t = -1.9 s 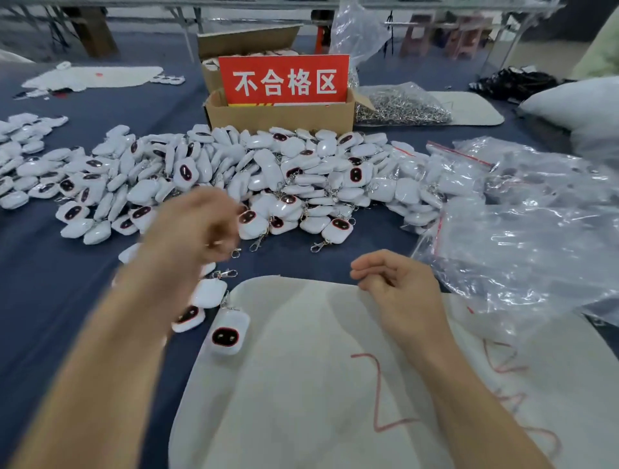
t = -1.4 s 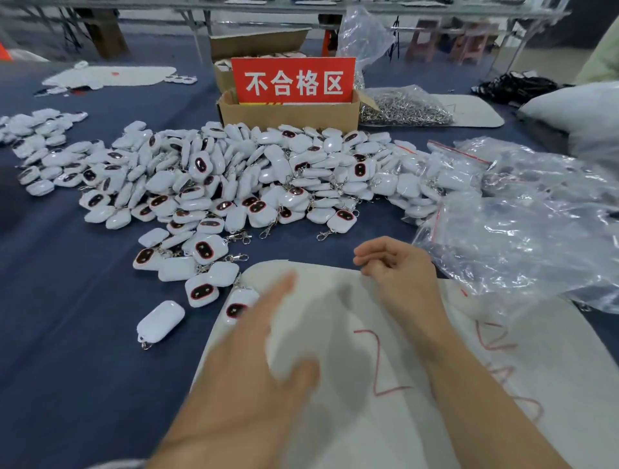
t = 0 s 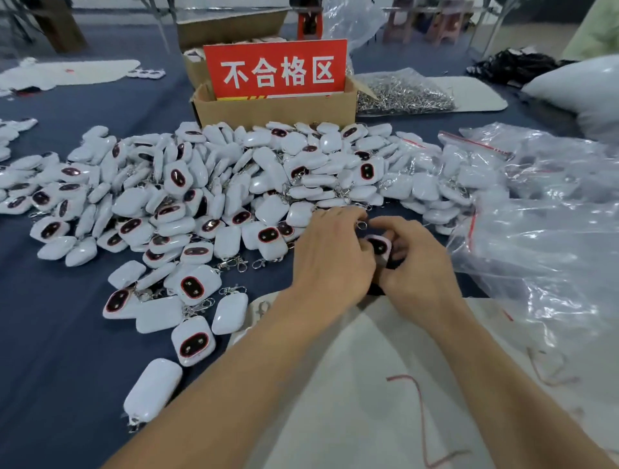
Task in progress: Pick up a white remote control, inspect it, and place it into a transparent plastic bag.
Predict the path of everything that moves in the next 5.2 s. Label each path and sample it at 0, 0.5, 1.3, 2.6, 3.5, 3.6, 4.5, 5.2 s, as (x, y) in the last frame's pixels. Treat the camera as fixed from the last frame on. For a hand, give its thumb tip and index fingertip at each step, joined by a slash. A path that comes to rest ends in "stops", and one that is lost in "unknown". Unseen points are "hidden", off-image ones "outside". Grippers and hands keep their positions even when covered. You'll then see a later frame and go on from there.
left hand: (358, 237)/(365, 213) (367, 236)/(376, 224) (365, 246)/(367, 244) (381, 249)/(385, 228) (342, 247)/(364, 215) (343, 246)/(364, 222) (362, 246)/(362, 217) (362, 241)/(370, 240)
right hand: (367, 259)/(365, 227) (380, 245)/(367, 231) (374, 251)/(357, 244) (381, 258)/(365, 243) (381, 253)/(382, 228) (382, 254)/(380, 238) (380, 250)/(379, 242) (418, 233)/(409, 200)

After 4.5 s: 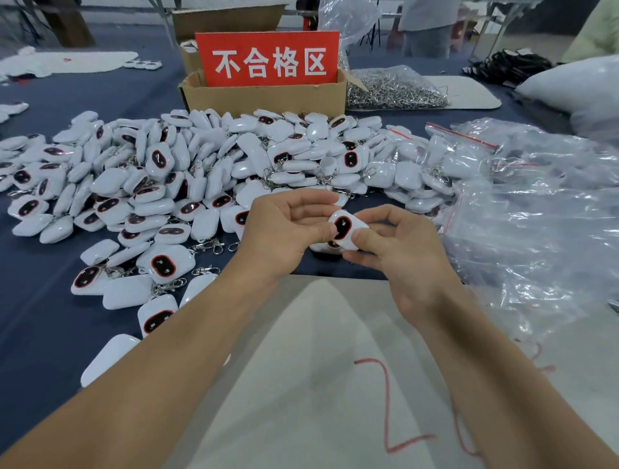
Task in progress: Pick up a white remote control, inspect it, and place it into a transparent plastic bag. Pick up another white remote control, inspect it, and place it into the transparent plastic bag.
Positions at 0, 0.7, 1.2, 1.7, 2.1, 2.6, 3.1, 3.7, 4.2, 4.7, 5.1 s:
white key-fob remote control: (347, 230) (347, 226) (334, 215) (256, 173) (354, 215) (421, 190) (362, 230) (385, 225) (362, 241) (356, 240) hidden
small clear zip bag with red seal: hidden hidden hidden (344, 261) (340, 258) (373, 239) (347, 202) (336, 202) (322, 202) (313, 201) (238, 152)
large crumpled clear plastic bag: (534, 247) (534, 247) (549, 256) (540, 260) stops
left hand: (336, 232)/(336, 200) (336, 226)/(344, 224) (323, 215)/(332, 212) (249, 176)/(254, 173) (340, 205)/(348, 183) (336, 226)/(353, 221) (330, 215)/(334, 223) (361, 250)/(351, 243) (327, 247)/(336, 227) (352, 238)/(372, 230) (193, 147)/(213, 121)
right hand: (355, 236)/(353, 227) (390, 216)/(382, 181) (473, 173)/(453, 157) (358, 261)/(335, 229) (349, 222)/(341, 208) (413, 193)/(413, 187) (356, 236)/(346, 238) (345, 234)/(365, 236) (329, 251)/(334, 240) (351, 242)/(338, 246) (352, 238)/(339, 198)

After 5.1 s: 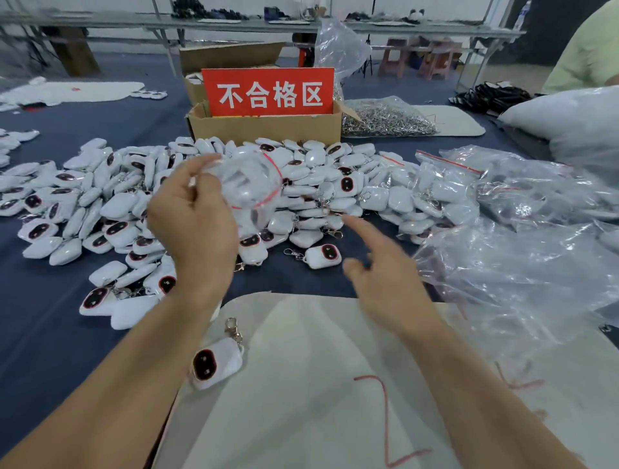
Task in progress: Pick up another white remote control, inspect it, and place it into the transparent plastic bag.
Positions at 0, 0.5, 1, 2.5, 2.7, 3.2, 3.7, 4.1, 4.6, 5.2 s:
white key-fob remote control: (323, 255) (363, 266) (356, 252) (349, 253) (369, 240) (348, 251) (346, 241) (353, 243) (349, 257) (348, 251)
small clear zip bag with red seal: (244, 181) (250, 229) (262, 230) (262, 229) (267, 225) (272, 228) (270, 229) stops
left hand: (203, 176)/(222, 153) (337, 240)/(336, 225) (357, 266)/(347, 263) (340, 238)/(339, 246) (316, 224)/(310, 227) (311, 237)/(315, 224) (304, 237)/(313, 231) (349, 237)/(347, 223) (339, 250)/(350, 231) (342, 243)/(346, 235)
right hand: (350, 259)/(337, 221) (346, 273)/(365, 230) (355, 257)/(352, 238) (342, 267)/(330, 240) (368, 248)/(348, 238) (351, 247)/(347, 253) (349, 247)/(349, 233) (354, 258)/(348, 237) (348, 253)/(337, 257) (340, 267)/(335, 255)

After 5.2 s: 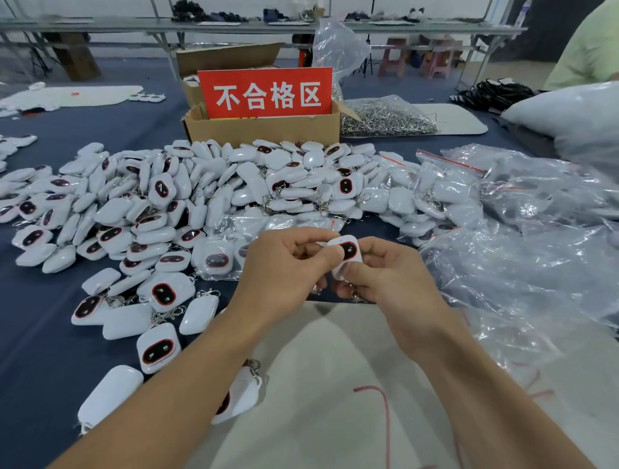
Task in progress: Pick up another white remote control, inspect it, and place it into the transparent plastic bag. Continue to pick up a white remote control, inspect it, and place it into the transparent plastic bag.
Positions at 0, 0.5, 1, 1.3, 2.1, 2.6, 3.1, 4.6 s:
white key-fob remote control: hidden hidden hidden hidden hidden (318, 266) (374, 254) (344, 260)
small clear zip bag with red seal: (263, 237) (272, 236) (290, 241) (317, 241) (316, 232) (290, 217) (291, 229) (291, 231)
left hand: (340, 247)/(344, 239) (323, 250)/(307, 258) (331, 256)/(328, 267) (304, 227)/(315, 234) (297, 223)/(312, 201) (258, 214)/(278, 187) (356, 254)/(353, 223) (342, 261)/(347, 251)
right hand: (338, 271)/(332, 259) (354, 258)/(355, 248) (345, 295)/(312, 261) (404, 249)/(377, 225) (350, 272)/(326, 251) (316, 267)/(313, 264) (363, 267)/(358, 262) (343, 280)/(335, 268)

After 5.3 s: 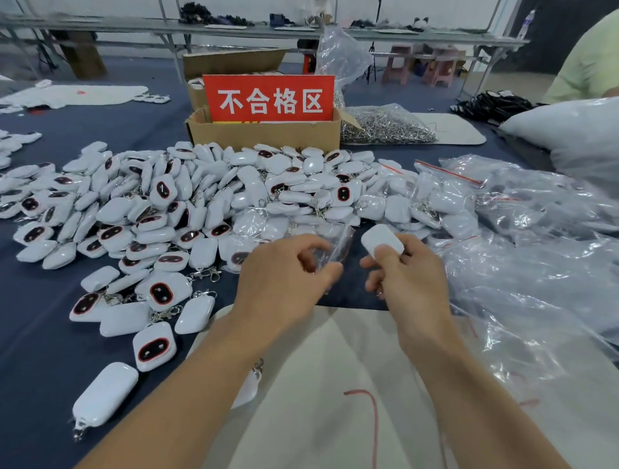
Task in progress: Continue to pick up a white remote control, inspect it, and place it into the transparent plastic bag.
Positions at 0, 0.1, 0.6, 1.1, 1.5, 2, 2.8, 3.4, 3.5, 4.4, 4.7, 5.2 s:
white key-fob remote control: (382, 242) (381, 244) (338, 259) hidden hidden hidden hidden hidden hidden hidden hidden hidden
white key-fob remote control: hidden hidden hidden (291, 284) (291, 284) (285, 274) (275, 257) (318, 267) (329, 265) (329, 271) (331, 281) (322, 277)
small clear zip bag with red seal: (290, 235) (289, 239) (294, 238) (327, 257) (329, 262) (317, 264) (348, 255) (372, 256) stops
left hand: (340, 260)/(332, 243) (352, 275)/(336, 247) (340, 265)/(350, 246) (273, 228)/(290, 213) (288, 251)/(302, 235) (273, 276)/(294, 225) (300, 267)/(292, 241) (328, 298)/(329, 241) (327, 281)/(326, 247) (320, 271)/(327, 257) (327, 287)/(326, 273) (324, 275)/(312, 275)
right hand: (378, 250)/(372, 243) (382, 249)/(384, 243) (352, 272)/(328, 253) (358, 278)/(344, 277) (367, 250)/(363, 225) (349, 275)/(357, 252) (319, 279)/(335, 232) (324, 270)/(322, 260) (326, 276)/(320, 270) (333, 274)/(325, 270) (333, 273)/(324, 264) (316, 286)/(311, 267)

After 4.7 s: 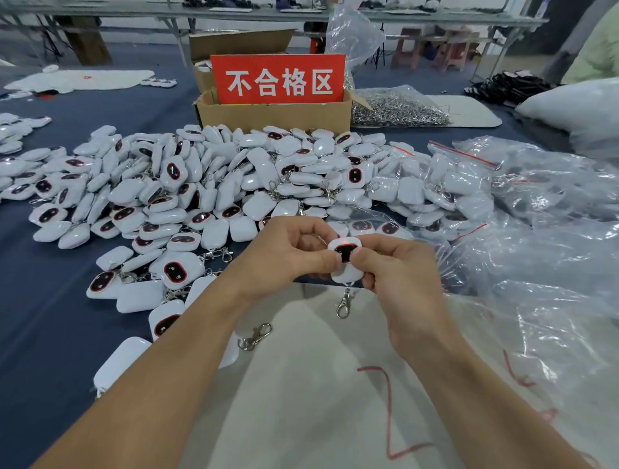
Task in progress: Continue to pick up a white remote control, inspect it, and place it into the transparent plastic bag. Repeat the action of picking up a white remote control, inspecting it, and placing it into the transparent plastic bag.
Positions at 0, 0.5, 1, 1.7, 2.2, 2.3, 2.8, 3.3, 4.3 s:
white key-fob remote control: (345, 260) (336, 256) (339, 254) (340, 243) (466, 209) (460, 215) (368, 252) hidden hidden
small clear zip bag with red seal: (385, 232) (385, 232) (385, 232) (385, 232) (383, 238) (376, 236) (373, 236) (380, 243) (356, 249)
left hand: (341, 266)/(340, 252) (338, 255)/(326, 254) (341, 254)/(334, 254) (342, 246)/(341, 215) (454, 273)/(421, 256) (450, 277)/(430, 251) (373, 229)/(388, 235) (366, 269)/(393, 270) (295, 219)/(311, 201)
right hand: (347, 253)/(338, 243) (330, 265)/(325, 246) (334, 269)/(330, 243) (324, 261)/(330, 224) (461, 207)/(469, 208) (458, 215)/(460, 221) (381, 273)/(375, 271) (383, 284)/(396, 262) (411, 253)/(387, 254)

